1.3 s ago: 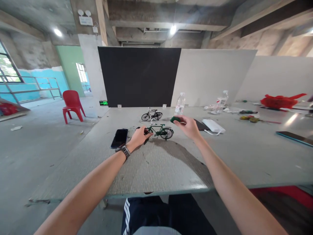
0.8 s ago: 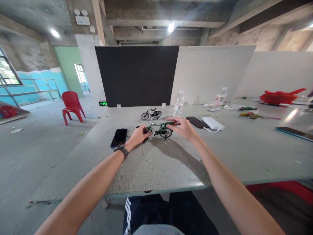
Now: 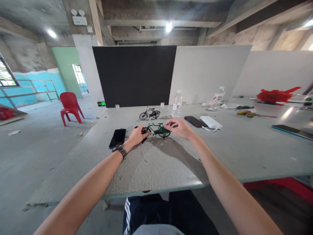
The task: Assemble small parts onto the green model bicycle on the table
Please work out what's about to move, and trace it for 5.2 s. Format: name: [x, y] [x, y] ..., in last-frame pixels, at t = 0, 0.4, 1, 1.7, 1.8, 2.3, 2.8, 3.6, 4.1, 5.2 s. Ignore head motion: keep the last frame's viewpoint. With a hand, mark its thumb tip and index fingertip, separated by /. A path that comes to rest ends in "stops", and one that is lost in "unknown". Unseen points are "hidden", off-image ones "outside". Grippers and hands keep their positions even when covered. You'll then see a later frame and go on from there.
green model bicycle: [156, 131] [156, 131] [156, 131] [156, 128] [157, 124] [147, 117] [141, 120] stops
green miniature pannier bag: [165, 129] [165, 129] [164, 130] [163, 126] [163, 122] [152, 115] [146, 119] [149, 118] stops
black miniature pannier bag: hidden hidden hidden hidden hidden [137, 128] [137, 128] hidden hidden [161, 109]
left hand: [151, 133]/[146, 132] [151, 133]/[146, 132] [151, 133]/[146, 132] [148, 127]/[144, 126] [145, 123]/[141, 124] [155, 134]/[150, 139] [155, 135]/[151, 141] [153, 138]/[151, 138] [153, 140]/[151, 138] [157, 137]/[152, 142]
right hand: [165, 126]/[165, 127] [164, 127]/[164, 128] [160, 124]/[160, 124] [159, 120]/[157, 122] [159, 116]/[158, 118] [150, 110]/[149, 111] [145, 114]/[145, 116] [133, 131]/[135, 130] [136, 133]/[133, 130] [162, 111]/[160, 109]

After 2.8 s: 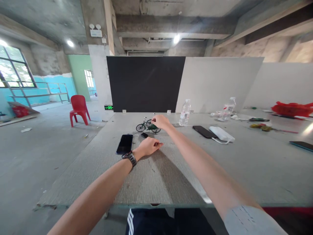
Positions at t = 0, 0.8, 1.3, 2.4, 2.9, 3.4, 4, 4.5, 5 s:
black miniature pannier bag: [144, 135] hidden hidden [168, 117] [167, 115] [164, 118] stops
right hand: [152, 122]/[152, 123] [140, 138]/[142, 137] [143, 140]/[139, 136] [169, 119]/[167, 117] [167, 118]/[165, 116] stops

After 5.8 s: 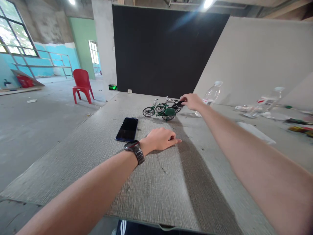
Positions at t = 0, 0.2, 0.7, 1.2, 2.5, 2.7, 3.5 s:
right hand: [182, 103]/[180, 101] [180, 105]/[179, 103] [184, 99]/[180, 95] [171, 102]/[173, 101] [173, 100]/[174, 103] stops

